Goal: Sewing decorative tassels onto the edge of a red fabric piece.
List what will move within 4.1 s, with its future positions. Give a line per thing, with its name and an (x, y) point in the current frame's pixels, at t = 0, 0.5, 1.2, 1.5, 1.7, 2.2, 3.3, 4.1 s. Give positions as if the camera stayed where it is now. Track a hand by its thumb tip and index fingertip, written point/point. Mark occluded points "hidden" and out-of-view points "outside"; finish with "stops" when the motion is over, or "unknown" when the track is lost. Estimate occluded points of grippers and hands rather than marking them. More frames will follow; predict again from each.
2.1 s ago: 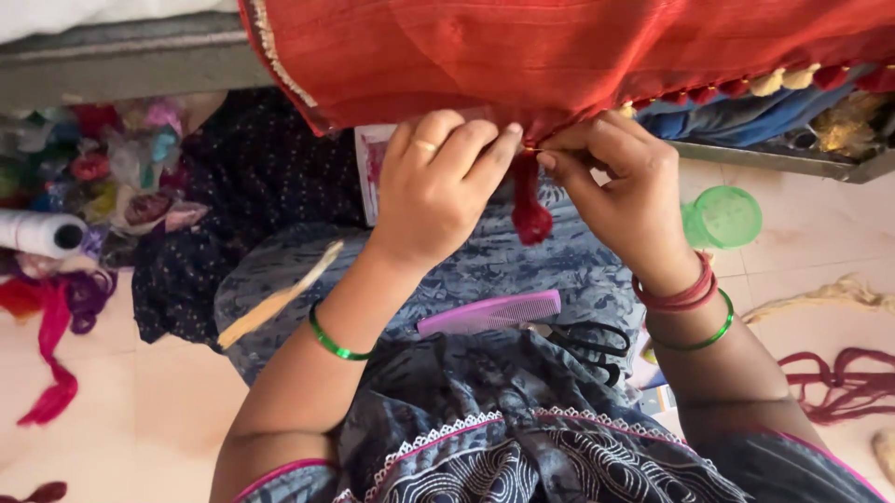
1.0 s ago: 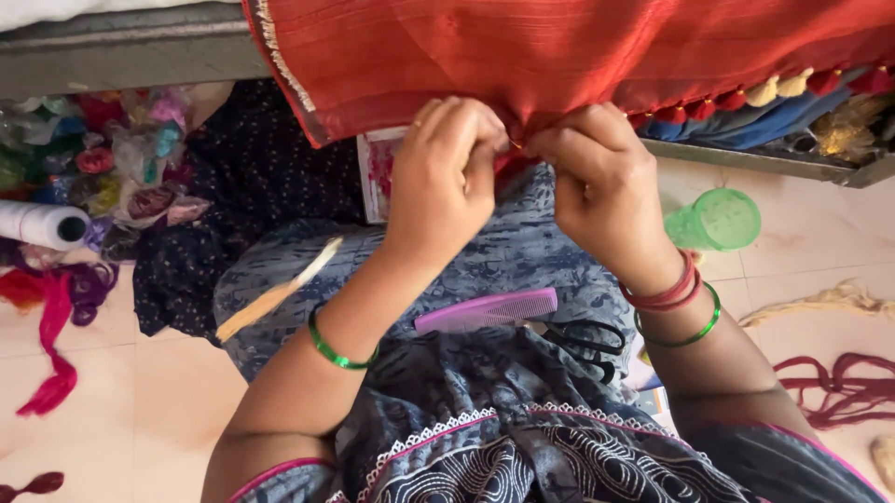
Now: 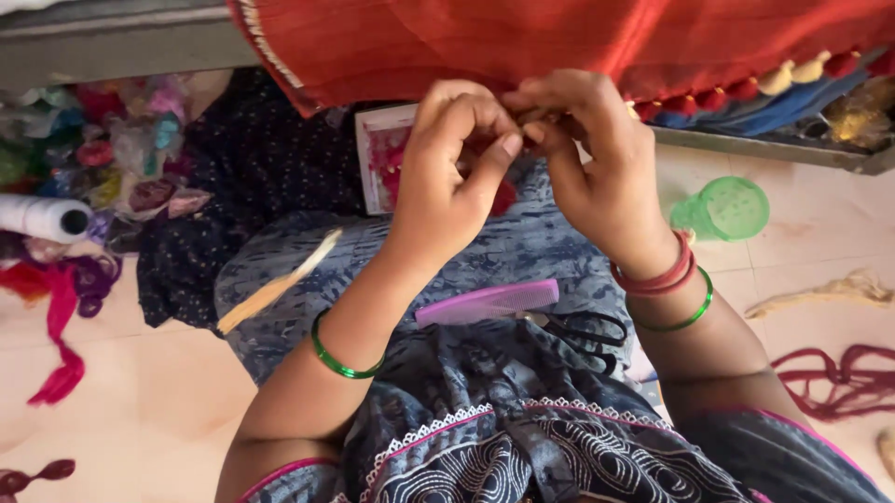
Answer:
red fabric with tassel edge: (538, 49) (532, 51) (530, 62) (531, 53) (531, 53) (531, 53) (520, 59) (565, 109)
black-handled scissors: (576, 333) (576, 333) (576, 333) (576, 333) (576, 333) (574, 329) (649, 222) (592, 140)
dark red thread bundle with needle: (502, 193) (502, 193) (502, 193) (502, 193) (502, 193) (502, 193) (441, 166) (468, 176)
thin gold thread: hidden hidden (535, 152) (524, 134) (520, 146) (509, 109) hidden hidden
left hand: (514, 134)/(504, 132) (507, 134)/(499, 122) (506, 129)/(492, 136) (491, 145)/(481, 149) (516, 173)/(512, 169) (500, 127)/(490, 128) (483, 85)/(482, 87) (506, 130)/(516, 130)
right hand: (542, 124)/(535, 91) (534, 129)/(523, 114) (572, 140)/(594, 141) (550, 161)/(557, 159) (532, 200)/(524, 197) (608, 377)/(598, 342) (671, 292)/(688, 279) (622, 223)/(673, 170)

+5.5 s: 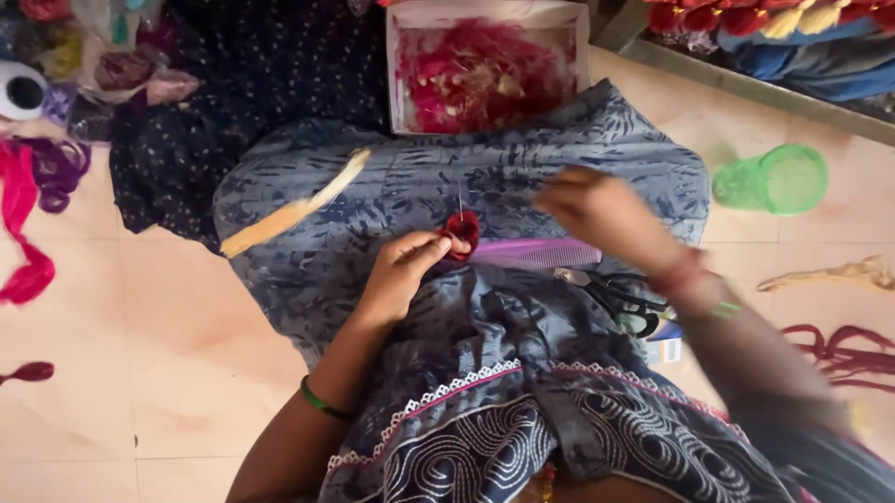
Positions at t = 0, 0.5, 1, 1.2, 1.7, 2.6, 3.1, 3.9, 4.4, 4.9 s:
red fabric with tassel edge: (769, 4) (769, 4) outside outside outside outside outside outside outside outside
dark red thread bundle with needle: (460, 235) (587, 130) (759, 231) (719, 217) (665, 188) (599, 175) (581, 184) (628, 159) (623, 137) (783, 40)
left hand: (444, 245)/(460, 250) (544, 131)/(545, 68) (660, 37)/(658, 83) (643, 46)/(627, 110) (629, 84)/(645, 80) (607, 143)/(613, 131) (609, 120)/(608, 153) (634, 98)/(638, 138) (642, 75)/(653, 123) (630, 111)/(640, 117)
right hand: (550, 218)/(531, 205) (630, 129)/(621, 98) (794, 213)/(831, 191) (730, 193)/(740, 194) (680, 180)/(681, 176) (633, 141)/(622, 147) (619, 140)/(614, 137) (686, 118)/(718, 119) (770, 45)/(800, 47) outside

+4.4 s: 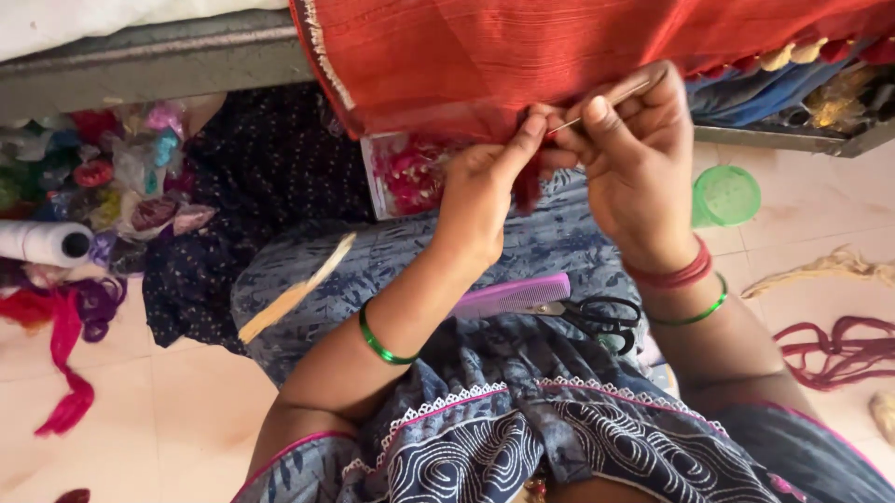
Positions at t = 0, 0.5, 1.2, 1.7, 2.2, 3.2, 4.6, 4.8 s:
red fabric with tassel edge: (552, 56) (520, 68) (554, 63) (552, 91) (581, 120) (569, 89) (595, 22) (585, 25)
purple comb: (506, 295) (506, 295) (506, 295) (506, 295) (498, 305) (625, 244) (585, 196) (574, 164)
dark red thread bundle with needle: (527, 175) (617, 87) (525, 191) (525, 174) (510, 156) (508, 160) (502, 164) (504, 149)
left hand: (536, 127)/(558, 160) (536, 154)/(547, 157) (521, 168)/(538, 169) (533, 137)/(521, 156) (526, 122)/(532, 128) (530, 116)/(542, 127) (515, 117)/(523, 130) (517, 123)/(523, 138)
right hand: (610, 92)/(631, 89) (788, 7)/(783, 13) (575, 141)/(541, 163) (547, 152)/(529, 172) (513, 315)/(503, 292) (670, 234)/(651, 230) (604, 180)/(583, 181) (602, 170)/(577, 158)

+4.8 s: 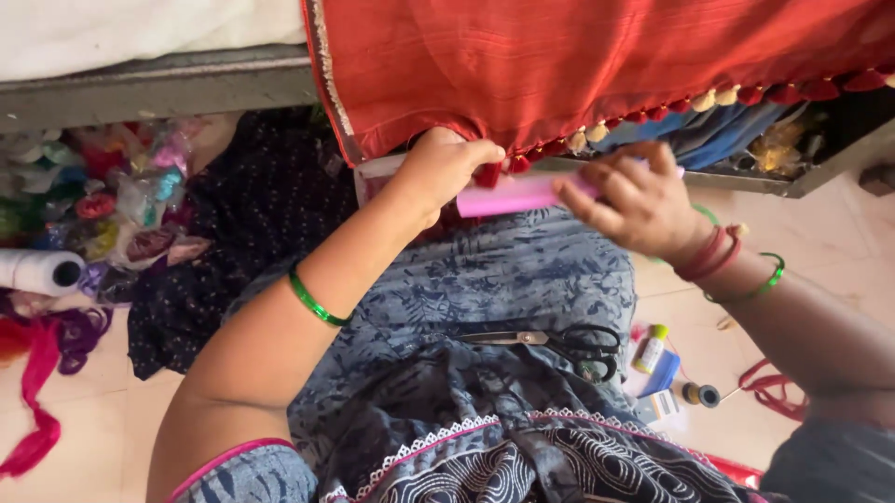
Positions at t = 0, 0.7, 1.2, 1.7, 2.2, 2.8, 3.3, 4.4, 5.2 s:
red fabric with tassel edge: (559, 67) (537, 69) (544, 76) (522, 76) (512, 74) (535, 93) (542, 103) (534, 108) (531, 105)
purple comb: (552, 191) (485, 314) stops
dark red thread bundle with needle: (487, 177) (488, 192) (510, 219) (504, 198) (506, 199) (508, 200) (513, 201) (506, 195) (497, 187)
left hand: (499, 153)/(505, 167) (488, 191)/(502, 197) (518, 187)/(517, 197) (502, 183)/(506, 188) (497, 181)/(501, 184) (499, 176)/(510, 184) (496, 172)/(511, 176) (501, 176)/(514, 180) (485, 165)/(504, 171)
right hand: (579, 198)/(555, 186) (512, 168)/(504, 185) (523, 196)/(504, 205) (811, 27)/(797, 46) (795, 53)/(797, 72) (562, 244)/(560, 242) (601, 272)/(592, 261) (507, 248)/(524, 200) (539, 246)/(538, 223)

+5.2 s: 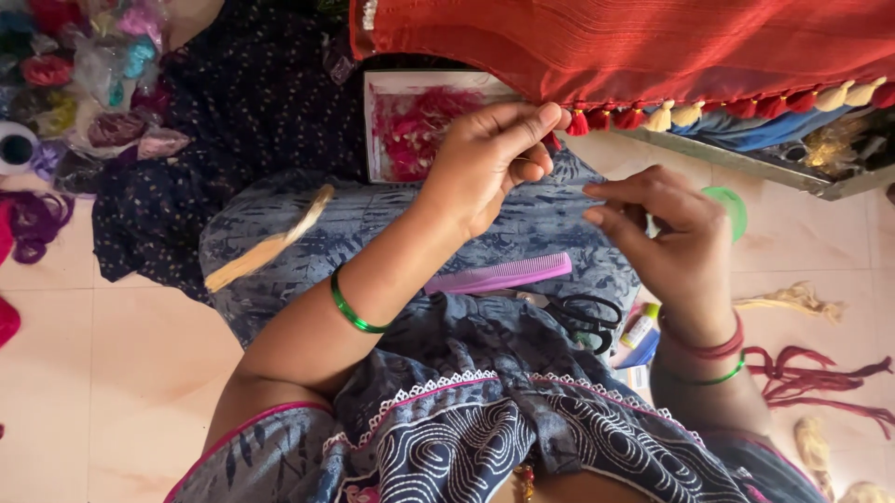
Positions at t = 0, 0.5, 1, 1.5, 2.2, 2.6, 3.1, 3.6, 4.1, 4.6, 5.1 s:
red fabric with tassel edge: (615, 50) (627, 33) (671, 15) (639, 20) (676, 2) (621, 23) (630, 18) (626, 18) (626, 28) (607, 37) (594, 33)
dark red thread bundle with needle: (551, 141) (517, 177) (518, 169) (518, 162) (515, 160) (513, 158) (516, 152) (518, 145) (521, 137) (522, 146) (523, 151)
left hand: (545, 112)/(562, 124) (557, 145)/(545, 160) (520, 116)/(523, 97) (532, 126)/(538, 124) (521, 118)/(521, 99) (528, 129)/(533, 128) (534, 126)/(532, 117) (538, 124)/(532, 119) (539, 134)/(525, 124) (527, 129)/(519, 120) (537, 138)/(528, 134)
right hand: (587, 215)/(594, 189) (590, 118)/(585, 114) (520, 73)/(517, 69) (548, 126)/(555, 98) (541, 78)/(534, 75) (550, 133)/(562, 117) (579, 107)/(559, 97) (572, 96)/(583, 89) (557, 113)/(556, 120) (551, 119)/(557, 118) (549, 112)/(562, 110)

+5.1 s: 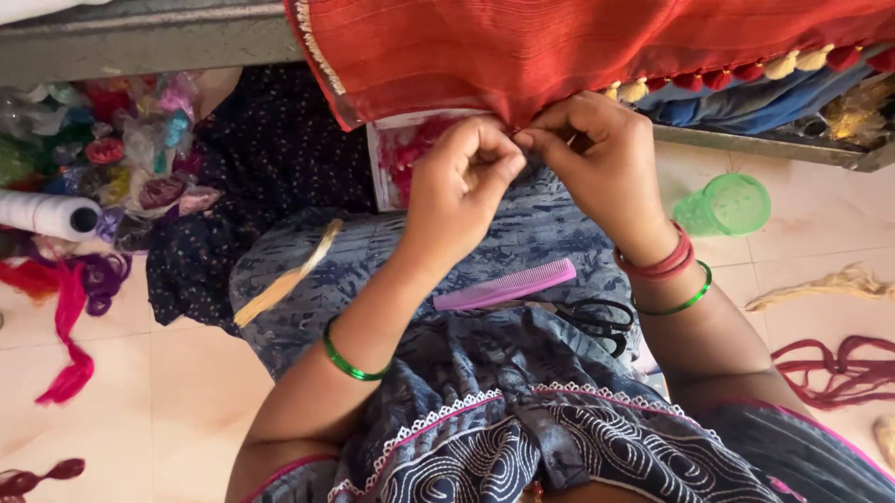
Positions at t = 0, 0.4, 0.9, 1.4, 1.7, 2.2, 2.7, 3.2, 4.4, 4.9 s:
red fabric with tassel edge: (559, 53) (555, 56) (552, 52) (537, 56) (540, 53) (561, 51) (546, 60) (541, 55) (544, 51) (552, 53)
thin gold thread: hidden hidden hidden (512, 152) (516, 158) (516, 155) (516, 152) hidden hidden (530, 145)
left hand: (520, 160)/(511, 158) (522, 161)/(515, 152) (505, 157)/(500, 157) (514, 176)/(510, 172) (519, 182)/(514, 173) (513, 145)/(544, 109) (500, 149)/(489, 151) (499, 142)/(495, 147) (512, 142)/(499, 135) (512, 153)/(500, 151)
right hand: (529, 134)/(540, 130) (555, 156)/(540, 154) (530, 163)/(509, 145) (544, 145)/(542, 144) (537, 119)/(548, 118) (549, 164)/(550, 156) (565, 162)/(535, 151) (552, 153)/(544, 142) (533, 133)/(522, 122) (559, 145)/(569, 142)

